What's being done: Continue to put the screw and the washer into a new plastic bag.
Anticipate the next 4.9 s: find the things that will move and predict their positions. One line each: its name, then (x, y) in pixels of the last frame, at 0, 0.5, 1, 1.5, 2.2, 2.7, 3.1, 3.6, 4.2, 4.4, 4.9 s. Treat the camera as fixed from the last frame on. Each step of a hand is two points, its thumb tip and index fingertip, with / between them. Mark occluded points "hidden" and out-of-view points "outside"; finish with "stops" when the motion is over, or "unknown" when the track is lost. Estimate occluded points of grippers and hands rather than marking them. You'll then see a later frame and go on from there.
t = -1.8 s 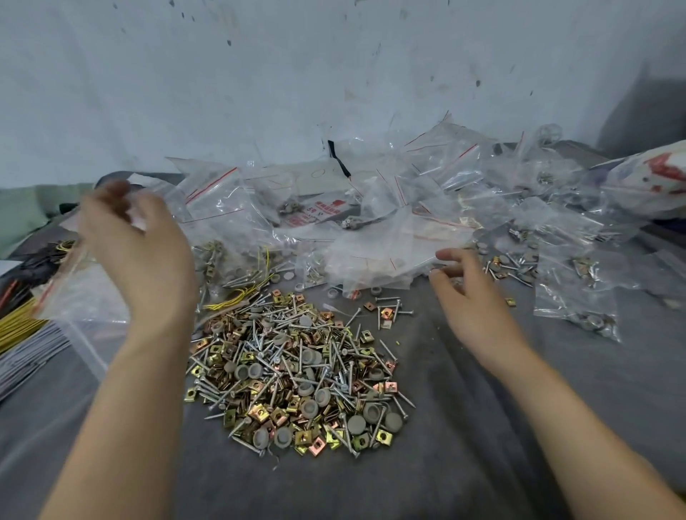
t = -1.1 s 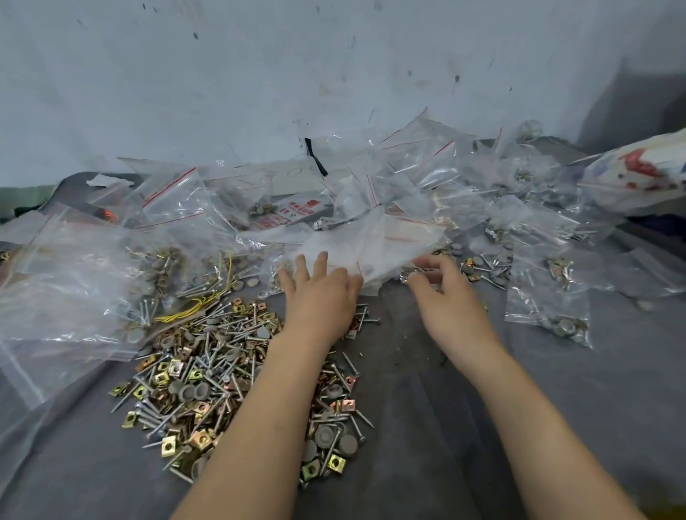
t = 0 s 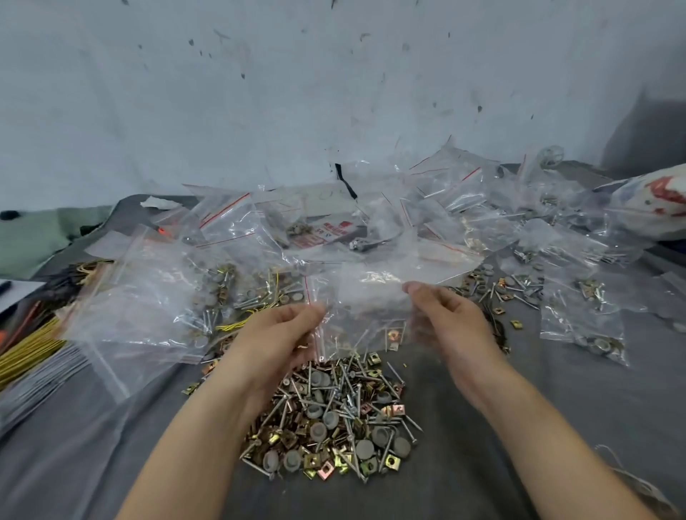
clear zip bag with red strip: (362, 311) (357, 306) (398, 336) (407, 336) (403, 317) (399, 337) (404, 346) (401, 351) (416, 338) (421, 334) (422, 337)
left hand: (325, 308)/(328, 319) (346, 295)/(342, 311) (380, 310)/(390, 336) (385, 323)/(397, 339) (357, 310)/(355, 318) (384, 323)/(384, 318) (392, 324)/(399, 347) (416, 343)/(393, 357) (424, 343)/(419, 324) (419, 336)/(422, 325) (411, 329)/(422, 314)
right hand: (412, 287)/(402, 288) (331, 333)/(351, 262) (362, 360)/(386, 265) (404, 357)/(396, 282) (433, 345)/(438, 276) (368, 375)/(390, 278) (372, 381)/(389, 282) (375, 379)/(381, 292) (394, 350)/(410, 285) (396, 348)/(417, 279) (394, 354)/(422, 275)

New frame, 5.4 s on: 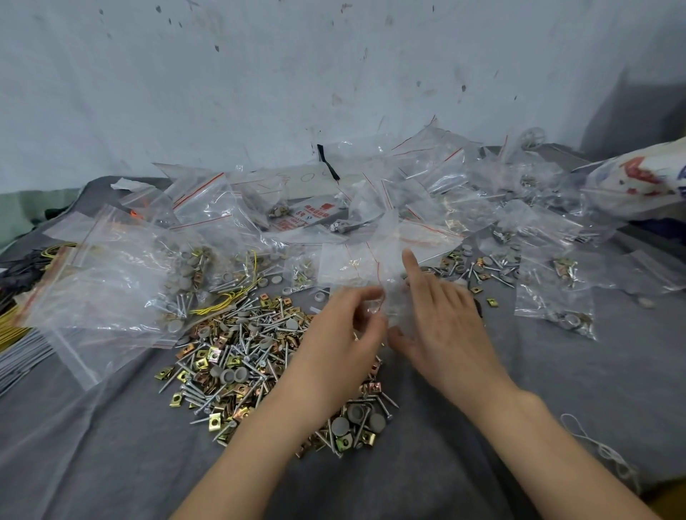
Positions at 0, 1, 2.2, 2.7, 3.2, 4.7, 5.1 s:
clear zip bag with red strip: (398, 309) (400, 320) (402, 325) (394, 330) (399, 333) (400, 319) (397, 299)
left hand: (382, 309)/(386, 284) (405, 318)/(403, 318) (389, 310)/(405, 308) (403, 339)/(408, 319) (383, 325)/(398, 325) (287, 291)/(283, 296) (348, 271)/(351, 250)
right hand: (385, 333)/(410, 251) (409, 332)/(389, 264) (373, 349)/(391, 261) (374, 355)/(373, 285) (377, 343)/(374, 294) (378, 330)/(386, 286) (369, 307)/(385, 257)

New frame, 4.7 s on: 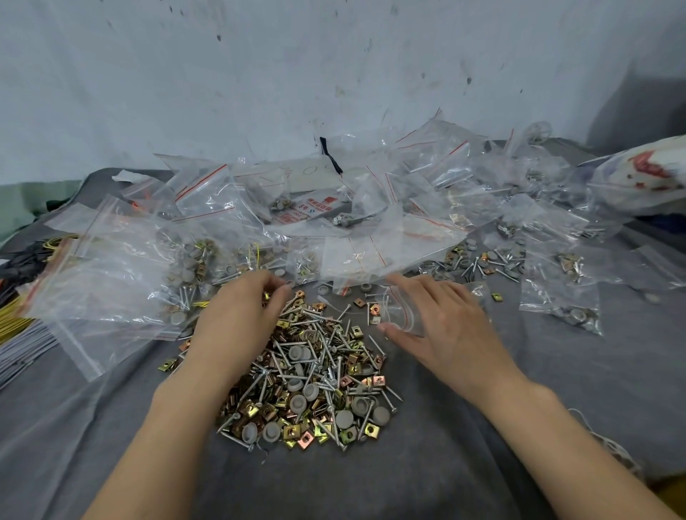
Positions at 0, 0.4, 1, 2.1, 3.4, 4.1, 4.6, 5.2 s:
clear zip bag with red strip: (405, 313) (402, 292) (405, 290) (402, 291) (411, 285) (482, 267) (500, 242) (426, 276)
round grey washer: (381, 416) (381, 416) (381, 416) (365, 365) hidden hidden hidden hidden
left hand: (291, 284)/(287, 289) (353, 263)/(357, 242) (398, 275)/(402, 248) (376, 368)/(370, 355) (372, 264)/(381, 243) (378, 357)/(380, 344) (371, 343)/(375, 342) (375, 374)/(383, 349)
right hand: (383, 324)/(391, 280) (374, 300)/(391, 250) (374, 300)/(393, 247) (380, 300)/(397, 250) (383, 295)/(403, 246) (460, 232)/(476, 206) (479, 201)/(500, 169) (390, 275)/(413, 217)

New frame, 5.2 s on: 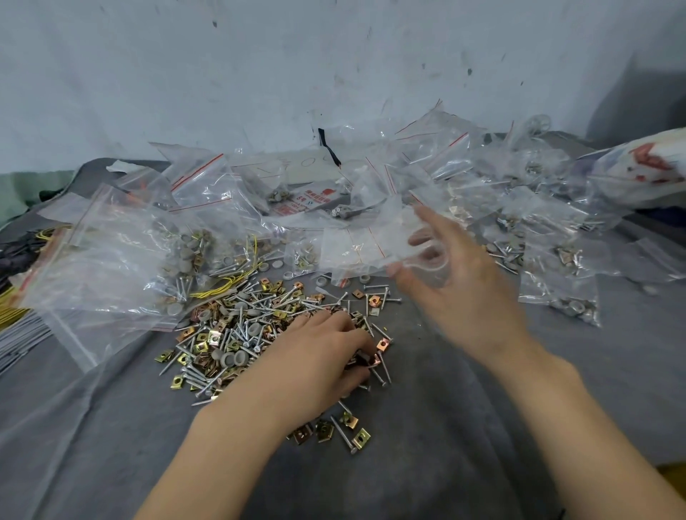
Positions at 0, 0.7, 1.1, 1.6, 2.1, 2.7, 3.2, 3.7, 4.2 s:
clear zip bag with red strip: (427, 266) (377, 283) (379, 284) (396, 273) (385, 281) (392, 280) (400, 274) (401, 273) (387, 278)
left hand: (374, 364)/(383, 340) (339, 266)/(346, 267) (350, 250)/(361, 241) (346, 342)/(348, 330) (344, 258)/(344, 256) (346, 253)/(346, 235) (376, 332)/(373, 319) (376, 334)/(369, 326) (336, 251)/(338, 247)
right hand: (390, 264)/(414, 206) (348, 300)/(367, 233) (352, 299)/(370, 232) (368, 285)/(389, 223) (359, 293)/(380, 228) (364, 289)/(384, 225) (371, 283)/(392, 222) (374, 283)/(395, 222) (363, 292)/(380, 227)

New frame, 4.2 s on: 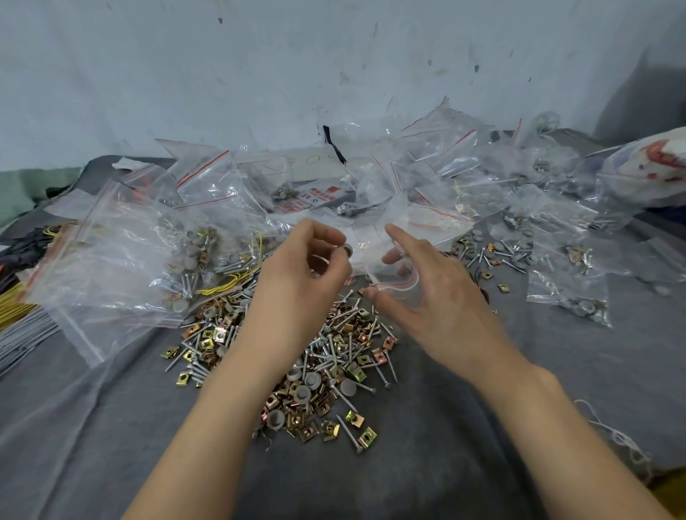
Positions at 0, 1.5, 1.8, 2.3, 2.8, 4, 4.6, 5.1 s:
clear zip bag with red strip: (393, 277) (404, 274) (399, 276) (395, 277) (402, 271) stops
left hand: (342, 249)/(344, 244) (369, 382)/(362, 369) (365, 384)/(357, 374) (366, 249)/(377, 233) (343, 270)/(354, 247) (389, 364)/(396, 338) (381, 353)/(367, 341) (367, 312)/(357, 308)
right hand: (369, 290)/(387, 225) (378, 281)/(397, 222) (372, 285)/(390, 225) (369, 288)/(386, 226) (374, 280)/(395, 222) (383, 273)/(399, 217) stops

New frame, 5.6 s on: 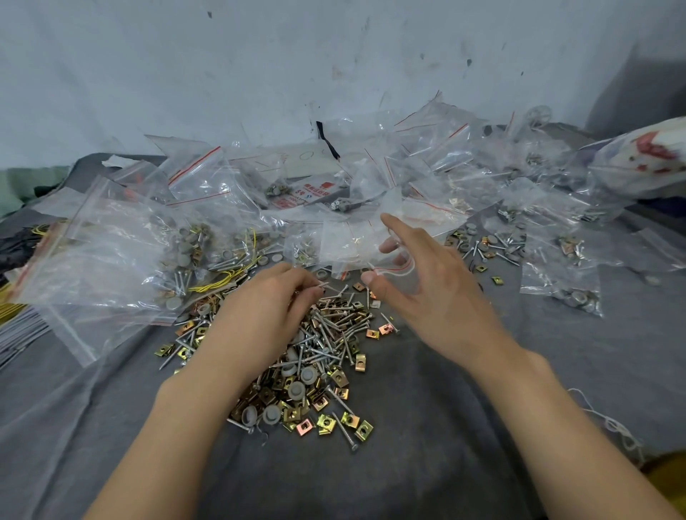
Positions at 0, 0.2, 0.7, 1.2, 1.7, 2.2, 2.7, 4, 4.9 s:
silver screw: (328, 287) (323, 271) (334, 232) hidden hidden hidden hidden hidden hidden
left hand: (320, 286)/(319, 285) (315, 272)/(323, 269) (338, 229)/(344, 221) (372, 242)/(379, 228) (351, 305)/(354, 296) (374, 324)/(377, 299) (356, 319)/(355, 302) (359, 253)/(380, 237) (335, 250)/(343, 230)

